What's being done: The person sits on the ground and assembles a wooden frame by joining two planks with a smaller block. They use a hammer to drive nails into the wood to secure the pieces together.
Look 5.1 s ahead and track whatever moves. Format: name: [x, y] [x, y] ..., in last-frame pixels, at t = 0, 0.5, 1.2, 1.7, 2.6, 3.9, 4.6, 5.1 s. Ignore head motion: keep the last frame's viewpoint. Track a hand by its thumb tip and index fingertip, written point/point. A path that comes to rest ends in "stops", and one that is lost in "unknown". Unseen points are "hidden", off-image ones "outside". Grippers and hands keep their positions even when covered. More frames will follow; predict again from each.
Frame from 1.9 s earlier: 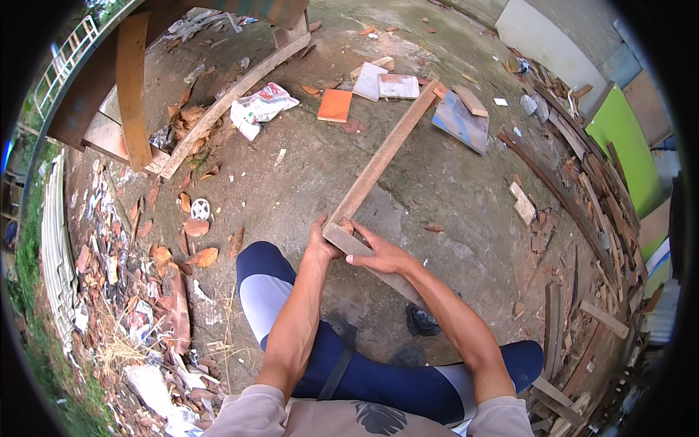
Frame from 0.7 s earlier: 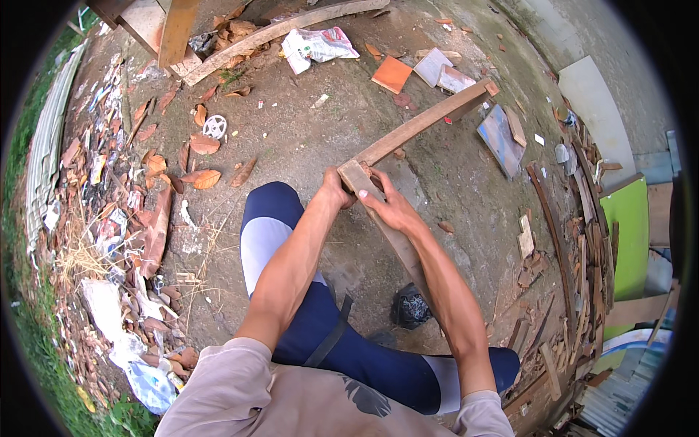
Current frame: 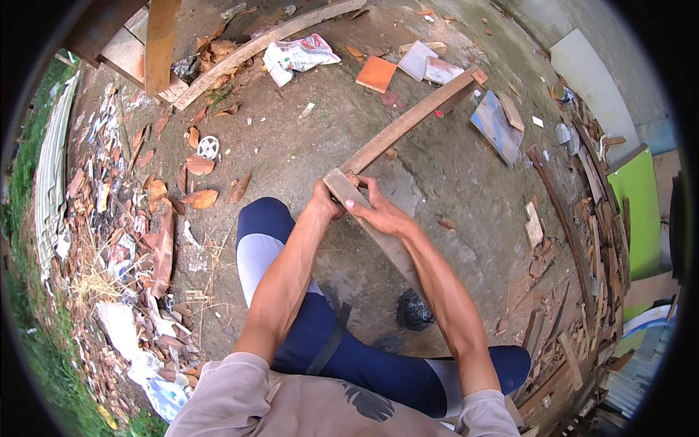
long wooden plank: [404, 265] [414, 269] [416, 271] [414, 271] [387, 258] [453, 332] [468, 348] [469, 349]
wooden leg frame with narrow crossbar: [410, 119] [406, 125] [405, 122] [404, 124] [415, 114] [435, 112] [427, 119] [427, 119]
left hand: [333, 173]/[348, 172] [316, 151]/[350, 157] [314, 159]/[351, 161] [310, 163]/[347, 167] [339, 145]/[325, 164] [395, 190]/[391, 156] [434, 278]/[416, 261] [448, 296]/[432, 279]
right hand: [345, 205]/[359, 180] [354, 196]/[363, 179] [349, 201]/[365, 179] [347, 204]/[364, 181] [336, 201]/[354, 175] [369, 233]/[384, 224] [430, 290]/[439, 293] [525, 362]/[526, 363]

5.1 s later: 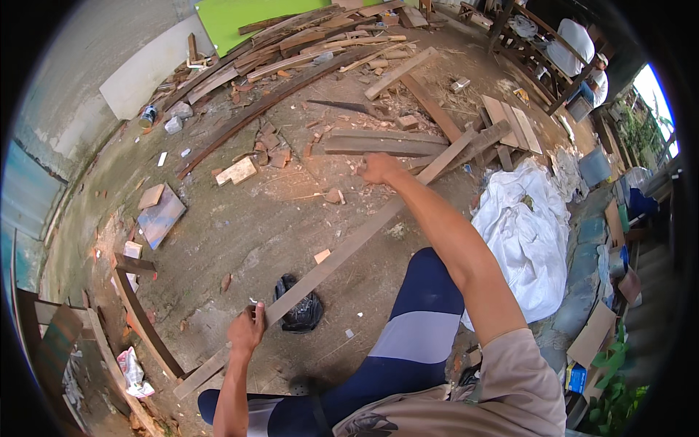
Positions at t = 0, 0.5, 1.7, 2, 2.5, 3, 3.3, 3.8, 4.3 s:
long wooden plank: [339, 253] [388, 204] [406, 184] [405, 182] [407, 184] [378, 215] [376, 218] [390, 198] [387, 196]
wooden leg frame with thick posts: [430, 106] [429, 108] [427, 98] [428, 94] [426, 92] [424, 92] [428, 93] [428, 93] [420, 96]
left hand: [262, 304]/[256, 312] [402, 212]/[370, 209] [415, 193]/[400, 183] [414, 191]/[400, 183] [416, 195]/[405, 184] [423, 170]/[405, 178] [427, 169]/[411, 178] [420, 168]/[402, 179] [416, 171]/[392, 191]
right hand: [358, 173]/[367, 164] [469, 144]/[480, 152] [466, 140]/[477, 128] [466, 136]/[472, 126] [468, 142]/[465, 122] [461, 158]/[467, 160] [463, 114]/[470, 102] [483, 105]/[493, 103] [469, 132]/[472, 124]

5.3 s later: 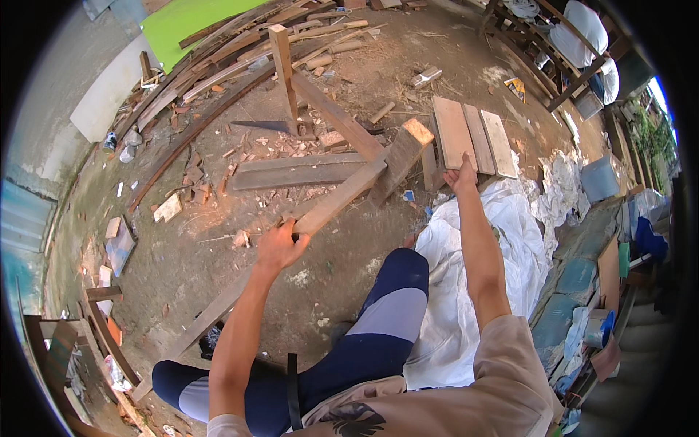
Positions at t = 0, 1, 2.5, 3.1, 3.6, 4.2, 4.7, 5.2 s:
long wooden plank: [273, 251] [286, 239] [281, 251] [280, 250] [235, 291] [223, 306] [226, 304] [233, 296]
small slatted wooden stool: [474, 138] [464, 146] [454, 149] stops
left hand: [312, 234]/[290, 222] [324, 229]/[295, 211] [328, 232]/[302, 218] [329, 231]/[304, 218] [258, 253]/[246, 255] [244, 262]/[240, 269] [212, 298]/[210, 301] [214, 299]/[216, 299]
right hand: [466, 151]/[456, 162] [431, 158]/[429, 157] [393, 177]/[408, 167] [384, 185]/[394, 179] [355, 204]/[354, 178] [294, 260]/[283, 237] [296, 255]/[282, 233] [260, 297]/[239, 265]

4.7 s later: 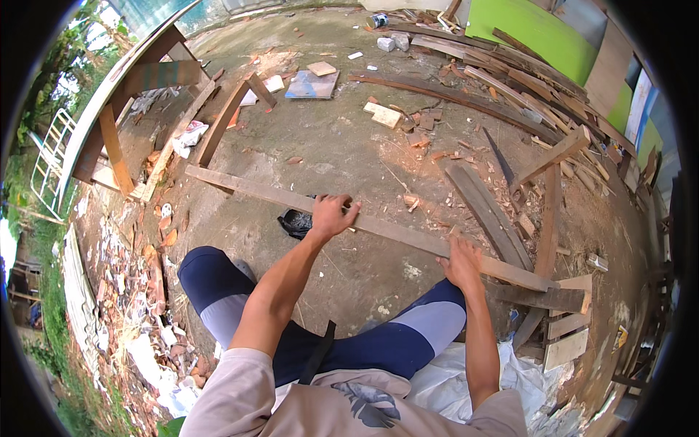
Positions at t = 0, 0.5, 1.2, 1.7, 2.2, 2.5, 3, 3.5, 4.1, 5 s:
long wooden plank: [360, 223] [372, 226] [323, 206] [271, 193] [275, 198] [278, 196] [275, 197] [271, 197] [269, 191] [242, 182]
left hand: [358, 208]/[350, 205] [360, 210]/[355, 210] [232, 137]/[220, 135] [216, 150]/[225, 158] [215, 148]/[226, 159] [214, 146]/[224, 156] [214, 148]/[224, 158] [215, 148]/[226, 157] [212, 176]/[226, 176] [208, 181]/[220, 170]
right hand: [440, 260]/[451, 238] [389, 251]/[404, 217] [395, 244]/[403, 229] [263, 208]/[279, 179] [258, 200]/[269, 189] [256, 201]/[268, 188] [258, 202]/[269, 191] [257, 203]/[267, 192] [252, 204]/[268, 185] [205, 185]/[209, 169]

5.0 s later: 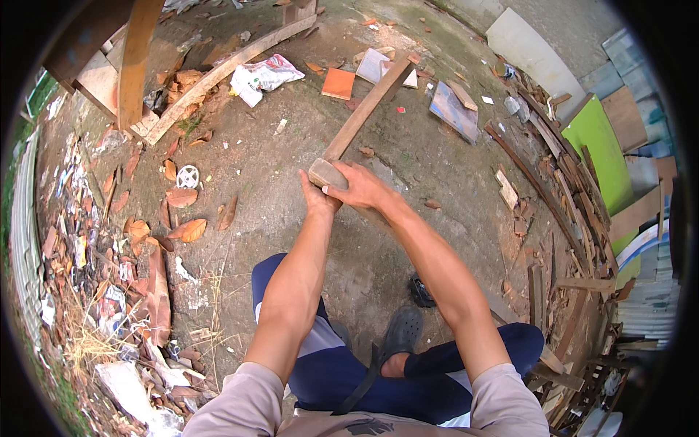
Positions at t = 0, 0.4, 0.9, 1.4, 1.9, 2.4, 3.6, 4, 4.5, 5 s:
long wooden plank: [410, 229] [378, 214] [370, 218] [385, 225] [383, 225] [381, 227] hidden [385, 228] [386, 225] [405, 242]
left hand: [303, 172]/[325, 162] [301, 169]/[324, 157] [303, 172]/[327, 163] [310, 133]/[315, 153] [317, 141]/[330, 164] [321, 146]/[328, 166] [280, 173]/[295, 168] [289, 173]/[311, 173] [291, 166]/[315, 170] [319, 154]/[313, 169]
right hand: [327, 194]/[331, 165] [332, 194]/[328, 160] [324, 196]/[324, 162] [323, 168]/[337, 157] [321, 173]/[334, 168] [315, 183]/[335, 173] unknown

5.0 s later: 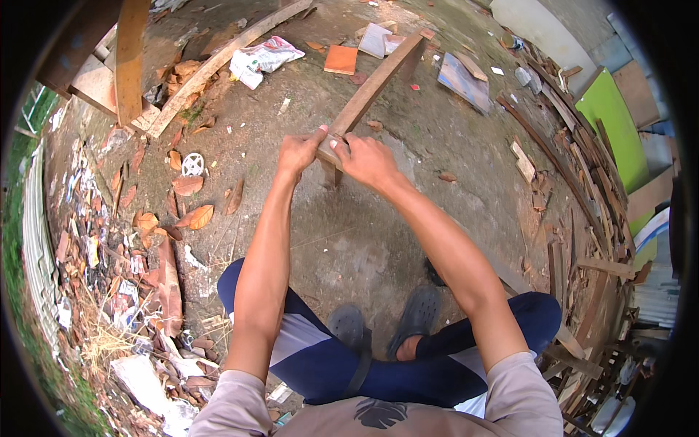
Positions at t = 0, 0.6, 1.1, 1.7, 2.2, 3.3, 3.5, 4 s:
long wooden plank: [421, 216] [439, 213] [462, 236] [534, 340] stops
wooden leg frame with narrow crossbar: [372, 85] [378, 80] [377, 78] [390, 73] stops
hammer with wooden handle: hidden hidden hidden hidden hidden [584, 323] [568, 317] [564, 320]
left hand: [325, 128]/[321, 144] [322, 126]/[322, 146] [318, 125]/[313, 140] [508, 211]/[502, 193] [562, 283]/[556, 270] [560, 313]/[563, 296] [551, 306]/[556, 281] [543, 306]/[551, 281]
right hand: [334, 151]/[350, 145] [335, 166]/[349, 144] [329, 168]/[347, 146] [536, 239]/[543, 235] [561, 318]/[561, 316] [582, 329]/[581, 330] [570, 319]/[570, 318] [564, 322]/[564, 318]

